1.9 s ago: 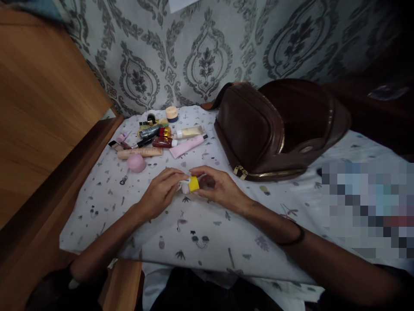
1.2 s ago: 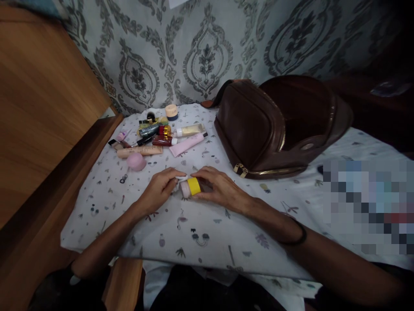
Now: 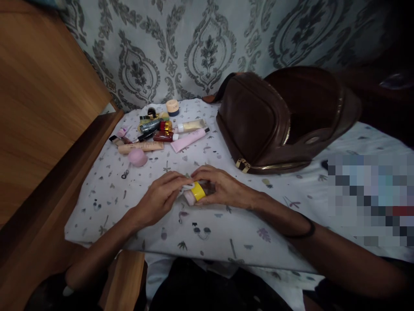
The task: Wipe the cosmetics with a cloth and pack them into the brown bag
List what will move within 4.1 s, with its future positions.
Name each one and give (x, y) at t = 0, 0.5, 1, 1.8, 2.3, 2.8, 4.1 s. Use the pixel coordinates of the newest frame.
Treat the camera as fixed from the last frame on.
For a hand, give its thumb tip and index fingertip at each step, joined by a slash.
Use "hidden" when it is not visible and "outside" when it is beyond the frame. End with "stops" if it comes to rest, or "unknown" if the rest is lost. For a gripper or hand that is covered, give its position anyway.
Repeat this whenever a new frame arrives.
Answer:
small jar with yellow lid: (195, 194) (196, 193) (195, 191) (193, 185) (193, 177) (194, 173) (189, 180)
white wiping cloth: (185, 188) (182, 193) (180, 194) (182, 186) (185, 184) (186, 182) (173, 190)
left hand: (180, 186)/(198, 182) (175, 190)/(192, 188) (172, 194)/(189, 188) (177, 195)/(194, 187) (178, 195)/(191, 187) (181, 191)/(195, 183) (174, 181)/(176, 164)
right hand: (193, 205)/(192, 186) (195, 203)/(191, 186) (196, 201)/(186, 185) (194, 193)/(187, 177) (196, 184)/(191, 172) (197, 182)/(195, 171) (195, 190)/(191, 173)

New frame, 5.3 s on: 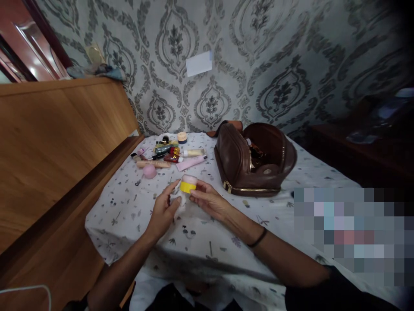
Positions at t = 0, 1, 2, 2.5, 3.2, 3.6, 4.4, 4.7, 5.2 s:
small jar with yellow lid: (188, 184) (270, 138) hidden hidden hidden hidden hidden hidden (265, 171)
white wiping cloth: (177, 201) (190, 188) (190, 193) stops
left hand: (182, 196)/(181, 180) (196, 184)/(196, 174) (190, 189)/(192, 185) stops
right hand: (189, 192)/(186, 181) (271, 144)/(269, 132) (262, 175)/(255, 168) (261, 174)/(249, 164) (261, 174)/(253, 161) (266, 165)/(256, 159) (263, 173)/(256, 162) (260, 175)/(255, 164) (267, 135)/(260, 130)

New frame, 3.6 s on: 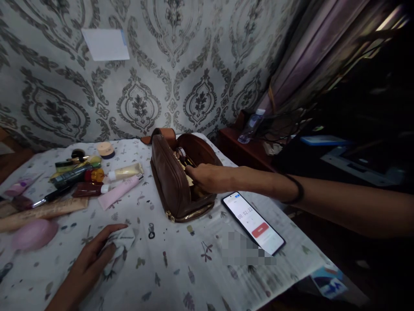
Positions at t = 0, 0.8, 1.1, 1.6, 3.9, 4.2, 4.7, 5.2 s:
white wiping cloth: (119, 246) (121, 246) (120, 247) (119, 247) (87, 225) (20, 177) hidden hidden
pale green jar with dark green lid: (64, 167) (64, 167) (64, 167) (64, 167) (64, 167) (64, 167) (70, 162) (84, 191)
left hand: (118, 244)/(124, 226) (116, 239)/(123, 228) (116, 240)/(123, 228) (118, 243)/(124, 227) (74, 236)/(92, 215) (28, 165)/(30, 160) (76, 161)/(69, 163) unknown
right hand: (199, 186)/(189, 177) (197, 193)/(190, 179) (195, 197)/(189, 181) (196, 158)/(189, 149) unknown

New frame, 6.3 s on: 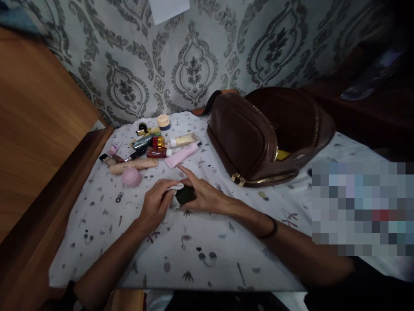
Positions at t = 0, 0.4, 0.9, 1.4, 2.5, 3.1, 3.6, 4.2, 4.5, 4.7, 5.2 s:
white wiping cloth: (175, 192) (185, 200) (167, 213) (168, 198) (178, 202) (163, 195) (163, 194) (162, 194) (167, 196) (170, 197) (158, 196)
pale green jar with dark green lid: (186, 194) (189, 195) (184, 196) (183, 192) (184, 189) (178, 197) (179, 188) (174, 195) (177, 191) (177, 189) (172, 194)
left hand: (173, 189)/(181, 183) (181, 202)/(193, 199) (167, 192)/(173, 190) (181, 208)/(177, 178) (173, 202)/(183, 197) (165, 187)/(170, 188) (164, 186)/(169, 183) (162, 186)/(165, 182) (167, 191)/(173, 188) (168, 193)/(174, 189) (162, 181)/(164, 189)
right hand: (182, 208)/(176, 163) (180, 208)/(178, 161) (181, 209)/(172, 168) (180, 205)/(179, 167) (182, 198)/(173, 179) (182, 203)/(168, 190) (175, 202)/(177, 183) (174, 208)/(172, 187) (174, 201)/(175, 186) (175, 200)/(175, 185) (176, 206)/(173, 187)

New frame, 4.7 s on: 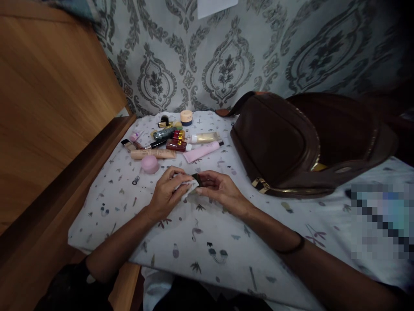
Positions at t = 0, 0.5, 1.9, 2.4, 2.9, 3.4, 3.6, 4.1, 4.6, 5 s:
white wiping cloth: (190, 187) (176, 184) (183, 199) (269, 212) (286, 149) (287, 146) (285, 147) (285, 148) (284, 149) (316, 174)
pale green jar with dark green lid: (196, 181) (191, 185) (197, 178) outside (358, 114) hidden hidden hidden (313, 166) (313, 166)
brown leather cosmetics bag: (309, 145) (309, 145) (309, 145) (309, 145) (318, 138) (317, 138) (313, 139) (307, 142) (303, 144) (300, 145)
left hand: (188, 182)/(194, 180) (183, 171)/(183, 180) (199, 188)/(198, 184) (275, 189)/(298, 182) (312, 176)/(357, 173) (331, 175)/(351, 179) (321, 175)/(349, 180) (313, 174)/(346, 180) (307, 175)/(344, 180) (309, 174)/(349, 179)
right hand: (194, 191)/(194, 177) (196, 196)/(192, 178) (193, 192)/(201, 176) outside (361, 128)/(349, 107) (319, 163)/(312, 158) (310, 160)/(305, 163) (300, 162)/(301, 168) (349, 135)/(360, 138) (332, 163)/(349, 166)

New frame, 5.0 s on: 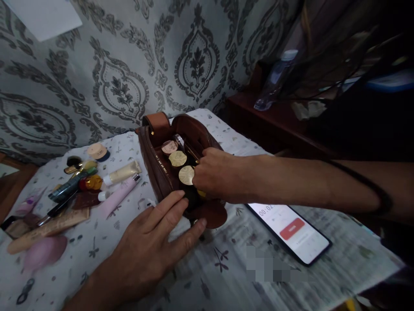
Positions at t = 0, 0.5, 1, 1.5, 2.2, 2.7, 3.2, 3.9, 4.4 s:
white wiping cloth: (178, 228) (179, 229) (178, 228) (179, 228) (176, 230) (136, 234) (141, 229) (143, 231) (137, 236)
left hand: (172, 232)/(202, 222) (173, 231)/(201, 222) (172, 232)/(201, 221) (170, 231)/(201, 220) (172, 232)/(200, 221) (128, 237)/(149, 224) (133, 235)/(146, 216) (136, 234)/(147, 221) (130, 236)/(143, 225)

